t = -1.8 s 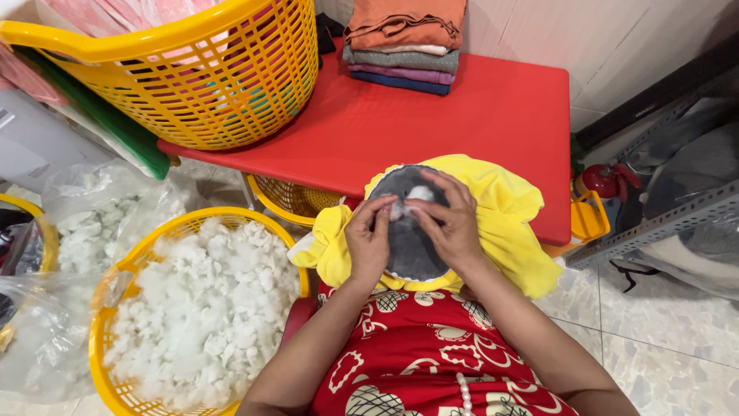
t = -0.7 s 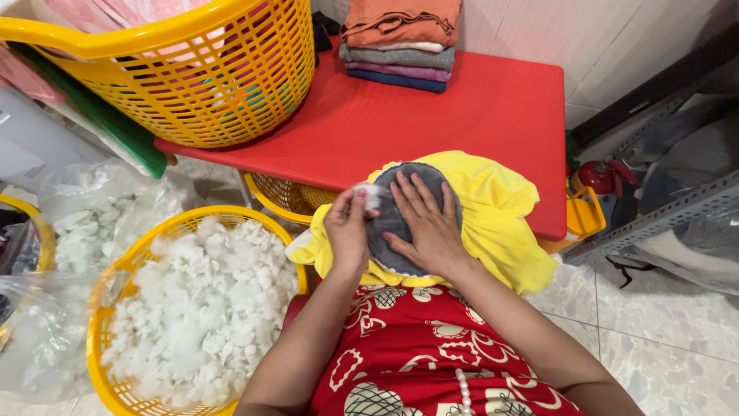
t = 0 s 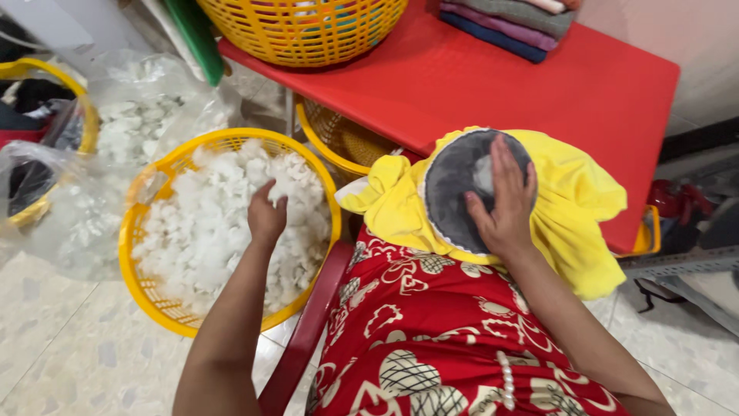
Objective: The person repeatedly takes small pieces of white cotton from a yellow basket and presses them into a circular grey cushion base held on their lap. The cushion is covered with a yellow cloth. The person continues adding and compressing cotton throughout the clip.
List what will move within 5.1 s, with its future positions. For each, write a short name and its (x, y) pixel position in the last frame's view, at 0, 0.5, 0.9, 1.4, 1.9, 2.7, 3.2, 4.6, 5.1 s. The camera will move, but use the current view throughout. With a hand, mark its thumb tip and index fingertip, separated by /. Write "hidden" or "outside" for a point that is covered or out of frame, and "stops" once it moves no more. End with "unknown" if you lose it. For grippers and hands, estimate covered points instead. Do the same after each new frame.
small tuft of white cotton: hidden (488, 175) (488, 177) (451, 144) (476, 178) (472, 172) (463, 165) (471, 176) (334, 151)
left hand: (286, 196)/(275, 179) (483, 180)/(483, 144) (476, 166)/(480, 161) (446, 146)/(448, 143) (476, 182)/(471, 169) (463, 169)/(465, 168) (455, 156)/(458, 150) (484, 180)/(486, 163) (336, 153)/(341, 140)
right hand: (468, 196)/(494, 147) (493, 201)/(527, 154) (486, 195)/(515, 153) (483, 189)/(488, 177) (480, 193)/(489, 165) (475, 192)/(479, 180) (496, 184)/(495, 173) (476, 190)/(482, 180) (482, 196)/(478, 178)

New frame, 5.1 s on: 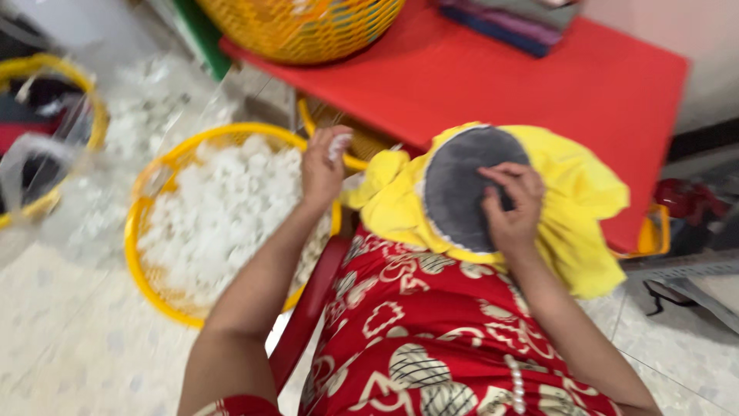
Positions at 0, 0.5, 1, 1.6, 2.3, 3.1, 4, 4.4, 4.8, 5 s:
round grey cushion with yellow cloth cover: (479, 190) (485, 185) (490, 185) (491, 193) (493, 195) (483, 192) (482, 191) (482, 196) (486, 192) (480, 194)
small tuft of white cotton: hidden hidden hidden hidden hidden (479, 174) (489, 175) (476, 168) (464, 156) (458, 170)
left hand: (340, 148)/(346, 134) (319, 241)/(302, 225) (302, 235)/(291, 228) (321, 239)/(312, 224) (491, 204)/(498, 187) (466, 187)/(464, 179) (480, 175)/(475, 166) (470, 162)/(470, 161) (465, 157)/(466, 140) (460, 158)/(470, 161)
right hand: (487, 192)/(484, 174) (490, 187)/(485, 176) (490, 190)/(488, 173) (491, 200)/(494, 179) (487, 204)/(500, 163) (481, 178)/(483, 169) (502, 180)/(497, 159) (498, 188)/(493, 165) (490, 183)/(493, 162) (478, 187)/(485, 167)

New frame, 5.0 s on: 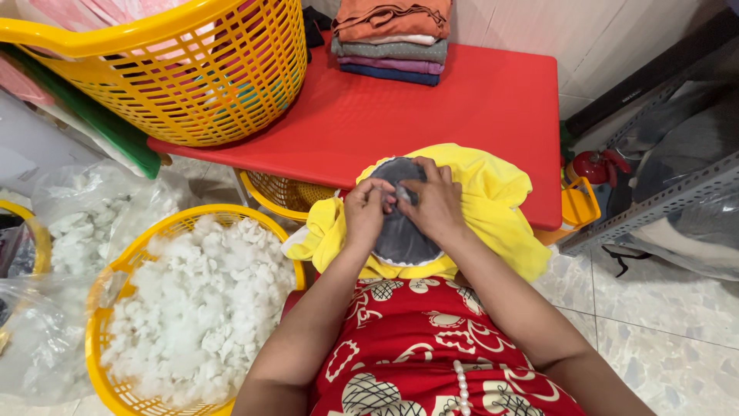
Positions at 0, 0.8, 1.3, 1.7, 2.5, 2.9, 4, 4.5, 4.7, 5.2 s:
left hand: (381, 186)/(390, 186) (395, 190)/(392, 174) (376, 184)/(379, 170) (377, 185)/(382, 174) (380, 189)/(386, 180) (382, 189)/(385, 176) (384, 188)/(389, 178) (253, 276)/(249, 268) (291, 299)/(273, 280) (300, 311)/(286, 296)
right hand: (404, 206)/(403, 188) (390, 206)/(380, 185) (396, 209)/(394, 185) (395, 205)/(388, 188) (411, 188)/(410, 187) (409, 196)/(401, 190) (410, 200)/(397, 187) (406, 195)/(396, 181) (412, 193)/(402, 180) (414, 190)/(406, 179)

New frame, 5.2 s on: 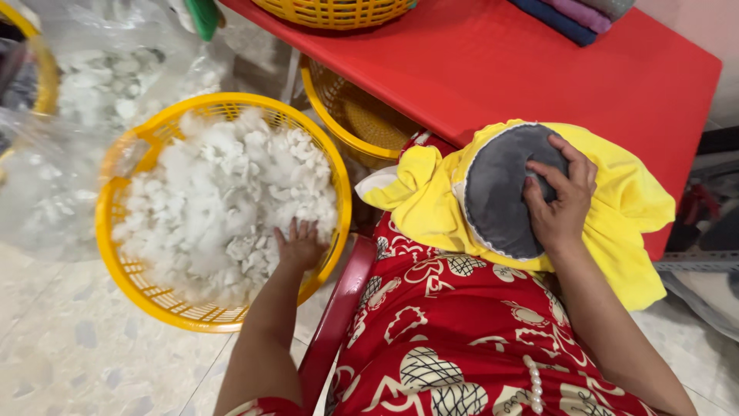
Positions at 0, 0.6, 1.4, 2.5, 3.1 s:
small tuft of white cotton: hidden hidden (522, 185) (467, 142) hidden
left hand: (326, 245)/(314, 225) (389, 162)/(386, 120) (524, 199)/(518, 177) (462, 139)/(462, 144) (298, 208)/(296, 203)
right hand: (529, 182)/(527, 166) (524, 196)/(531, 171) (541, 195)/(538, 170) (516, 193)/(522, 176) (525, 192)/(528, 176)

